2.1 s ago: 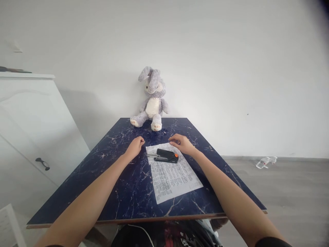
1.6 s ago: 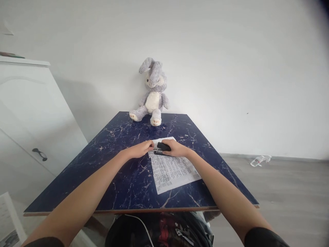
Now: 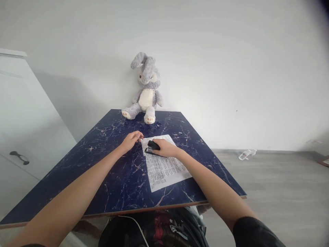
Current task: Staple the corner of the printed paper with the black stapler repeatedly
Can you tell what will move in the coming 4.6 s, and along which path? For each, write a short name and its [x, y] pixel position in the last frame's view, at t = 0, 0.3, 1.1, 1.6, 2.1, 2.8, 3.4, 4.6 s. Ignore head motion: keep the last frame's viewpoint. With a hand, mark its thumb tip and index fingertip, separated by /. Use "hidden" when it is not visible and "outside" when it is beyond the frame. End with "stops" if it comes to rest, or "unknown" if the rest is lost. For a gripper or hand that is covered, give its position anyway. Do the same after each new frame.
black stapler: [153, 148] [158, 148] [156, 147] [159, 148] [175, 134] [180, 143] [182, 146] [180, 149]
printed paper sheet: [165, 161] [165, 161] [165, 161] [165, 161] [160, 156] [154, 147] [154, 147] [150, 149]
left hand: [142, 133]/[144, 138] [145, 136]/[146, 141] [148, 144]/[150, 140] [148, 144]/[149, 139] [145, 141]/[149, 136] [141, 135]/[141, 129] stops
right hand: [152, 152]/[155, 148] [159, 136]/[155, 141] [155, 151]/[153, 146] [155, 146]/[154, 143] [172, 130]/[170, 128] [181, 149]/[172, 142] [183, 154]/[175, 149] [180, 156]/[174, 152]

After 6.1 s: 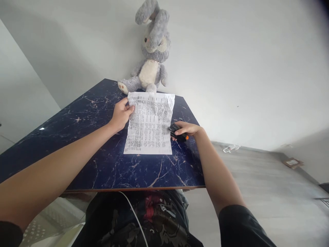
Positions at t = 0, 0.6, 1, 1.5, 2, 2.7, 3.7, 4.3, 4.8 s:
black stapler: [178, 133] [180, 133] [180, 133] [179, 133] [180, 134] [180, 134] [179, 133] [183, 132] [151, 131]
printed paper sheet: [149, 124] [147, 133] [146, 132] [145, 132] [146, 132] [145, 132] [145, 132] [141, 136] [140, 141]
left hand: [136, 107]/[137, 101] [138, 107]/[139, 107] [137, 107]/[138, 106] [137, 107]/[139, 106] [138, 107]/[139, 107] [138, 107]/[139, 106] [138, 106]/[138, 106] [135, 112]/[136, 112] [131, 117]/[130, 116]
right hand: [175, 135]/[171, 134] [181, 140]/[173, 136] [181, 140]/[171, 136] [178, 139]/[170, 136] [177, 138]/[171, 137] [177, 138]/[172, 137] [175, 138]/[170, 136] [179, 133]/[176, 134] [142, 124]/[154, 130]

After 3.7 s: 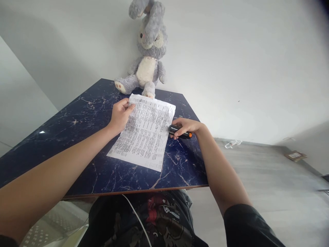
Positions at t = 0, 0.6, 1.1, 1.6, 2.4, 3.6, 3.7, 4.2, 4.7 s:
black stapler: [179, 132] [184, 130] [150, 131] [160, 133] [133, 129] [160, 135] [160, 134] [159, 135] [154, 132]
printed paper sheet: [144, 132] [141, 137] [140, 141] [154, 148] stops
left hand: [136, 105]/[137, 105] [134, 112]/[135, 111] [129, 117]/[129, 115] [126, 118]/[128, 115] unknown
right hand: [176, 137]/[171, 135] [179, 131]/[177, 133] [141, 124]/[154, 130] [157, 129]/[162, 134] [132, 112]/[136, 107] [161, 136]/[161, 133] [163, 144]/[161, 136] [172, 143]/[161, 135] [159, 139]/[149, 130]

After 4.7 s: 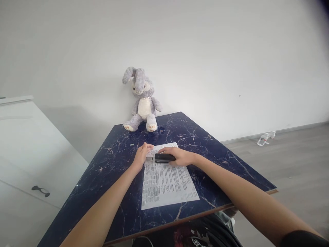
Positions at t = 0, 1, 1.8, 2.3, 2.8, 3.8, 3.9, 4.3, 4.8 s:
left hand: [146, 141]/[153, 147] [150, 143]/[148, 141] [135, 143]/[136, 141] [135, 149]/[137, 149] [145, 146]/[147, 143] [152, 148]/[153, 145] [153, 150]/[154, 147] [155, 154]/[157, 154] [156, 156]/[157, 155]
right hand: [170, 163]/[159, 158] [165, 159]/[164, 153] [185, 136]/[184, 136] [188, 137]/[185, 137] [188, 137]/[185, 138] [182, 139]/[178, 140] [182, 139]/[178, 141] [182, 141]/[177, 143] [182, 142]/[177, 144]

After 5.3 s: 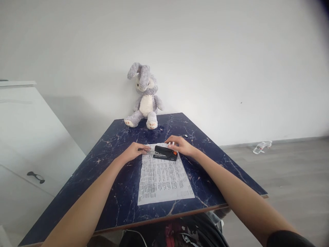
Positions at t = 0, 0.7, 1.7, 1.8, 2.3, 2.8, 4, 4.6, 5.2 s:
black stapler: [166, 153] [176, 151] [134, 157] [134, 157] [134, 157] [134, 157] [165, 154] [182, 137] [185, 145]
left hand: [147, 153]/[151, 149] [149, 145]/[150, 143] [107, 138]/[108, 139] [112, 138]/[114, 138] [151, 148]/[154, 147] [153, 151]/[153, 150] [153, 151]/[157, 146] [152, 149]/[156, 144] [151, 145]/[150, 140]
right hand: [168, 147]/[166, 145] [177, 158]/[171, 151] [132, 149]/[131, 142] [139, 148]/[138, 141] [167, 145]/[166, 138] [169, 146]/[168, 146] [158, 149]/[164, 152] [184, 124]/[180, 131] [182, 140]/[180, 142]

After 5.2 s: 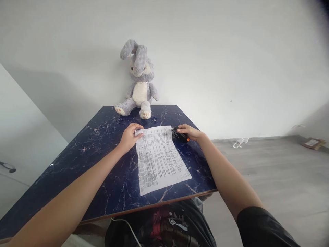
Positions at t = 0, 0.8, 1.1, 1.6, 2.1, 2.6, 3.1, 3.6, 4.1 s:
black stapler: [180, 135] [182, 131] [181, 135] [180, 138] [180, 137] [180, 137] [181, 135] [157, 147] [158, 144]
printed paper sheet: [159, 159] [159, 159] [159, 158] [159, 159] [159, 159] [159, 159] [155, 165] stops
left hand: [144, 135]/[143, 129] [145, 134]/[143, 127] [144, 133]/[142, 128] [144, 133]/[141, 128] [145, 134]/[142, 129] [145, 133]/[143, 129] [143, 136]/[145, 134] [143, 140]/[148, 140] [146, 141]/[148, 141]
right hand: [177, 131]/[174, 133] [178, 124]/[174, 124] [178, 132]/[172, 126] [176, 138]/[168, 132] [175, 138]/[167, 132] [172, 135]/[167, 131] [173, 128]/[175, 133] [146, 139]/[156, 146] [158, 148]/[156, 145]

